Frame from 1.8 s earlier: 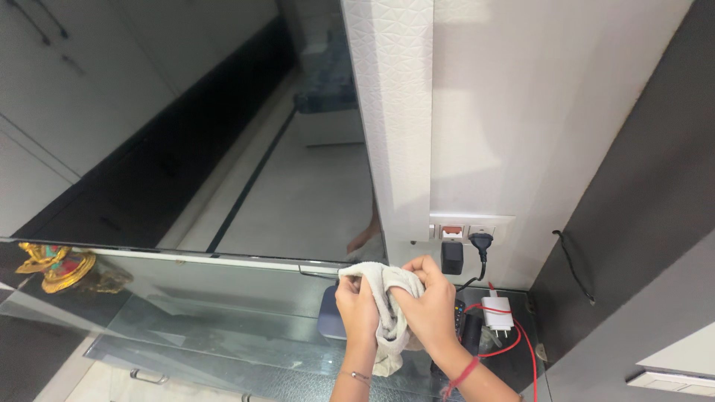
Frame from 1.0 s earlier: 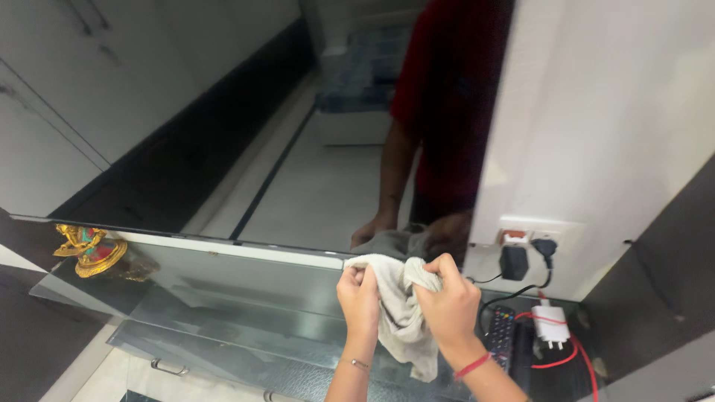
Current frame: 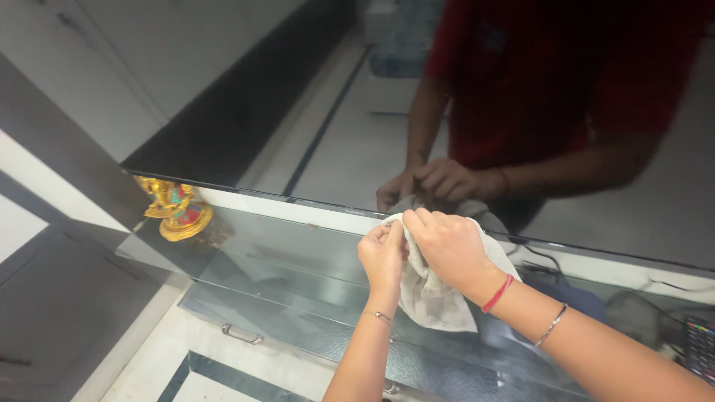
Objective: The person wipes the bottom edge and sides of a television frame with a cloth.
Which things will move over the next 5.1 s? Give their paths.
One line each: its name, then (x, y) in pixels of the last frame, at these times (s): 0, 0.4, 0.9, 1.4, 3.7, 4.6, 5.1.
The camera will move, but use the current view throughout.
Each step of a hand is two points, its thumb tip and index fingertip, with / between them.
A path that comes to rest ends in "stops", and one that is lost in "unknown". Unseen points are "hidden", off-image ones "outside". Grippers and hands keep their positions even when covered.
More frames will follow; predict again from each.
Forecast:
light grey cloth: (433, 293) (364, 275) (283, 253) (244, 241) hidden outside outside
left hand: (398, 221)/(402, 235) (320, 212)/(330, 222) (243, 198)/(255, 205) (216, 188)/(222, 199) outside outside outside
right hand: (418, 234)/(419, 229) (328, 224)/(325, 215) (242, 203)/(235, 195) (205, 191)/(199, 185) unknown

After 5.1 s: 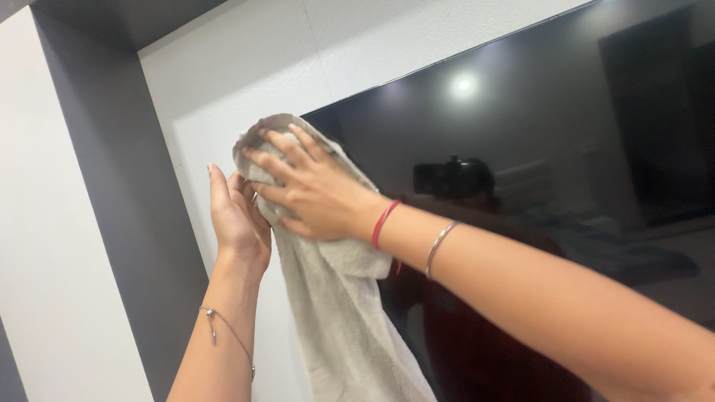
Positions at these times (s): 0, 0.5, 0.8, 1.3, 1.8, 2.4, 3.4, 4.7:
light grey cloth: (330, 268) (313, 255) (314, 265) (321, 276) (321, 311) (400, 274) (401, 285) hidden
left hand: (212, 171)/(255, 159) (204, 175)/(257, 162) (199, 171)/(257, 162) (191, 190)/(248, 171) (214, 230)/(258, 209) (254, 286)/(289, 260) (248, 345)/(265, 340) outside
right hand: (277, 210)/(259, 172) (271, 170)/(258, 163) (271, 181)/(255, 175) (276, 198)/(256, 189) (272, 245)/(252, 232) (368, 164)/(337, 141) (373, 154)/(350, 143) unknown

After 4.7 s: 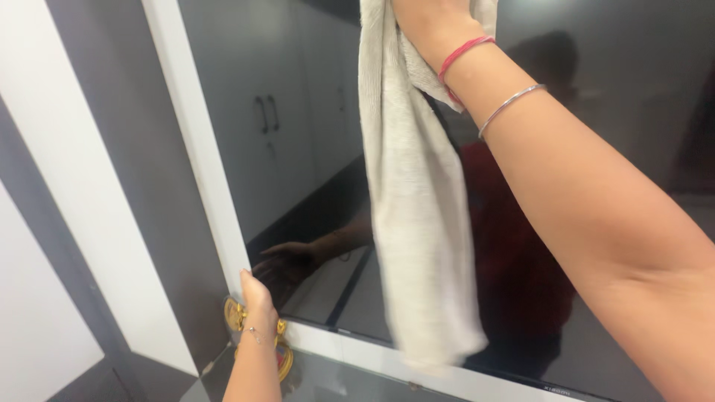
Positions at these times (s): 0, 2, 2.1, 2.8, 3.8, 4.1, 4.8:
light grey cloth: hidden (332, 270) (333, 293) (375, 89) (364, 317) (365, 348) (461, 10)
left hand: (241, 272)/(251, 270) (249, 252)/(236, 246) (246, 246)/(230, 237) (380, 141)/(358, 80) (373, 320)/(341, 305) (387, 344)/(364, 332) outside

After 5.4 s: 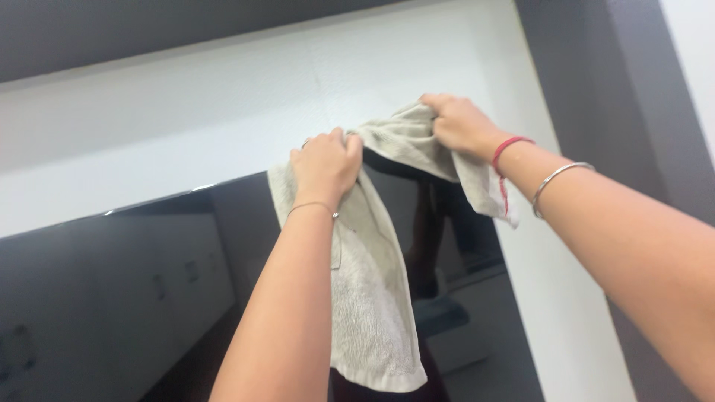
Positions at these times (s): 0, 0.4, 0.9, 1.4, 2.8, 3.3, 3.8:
light grey cloth: (363, 223) (358, 193) (243, 208) (137, 230) (253, 217) (433, 212) (472, 232)
left hand: (349, 137)/(341, 147) (339, 118)/(333, 132) (227, 136)/(228, 145) (113, 168)/(117, 173) (306, 144)/(297, 131) unknown
right hand: (440, 118)/(419, 101) (390, 100)/(407, 92) (283, 122)/(308, 115) (157, 168)/(178, 140) (382, 135)/(371, 113) (496, 133)/(500, 132) (520, 181)/(527, 165)

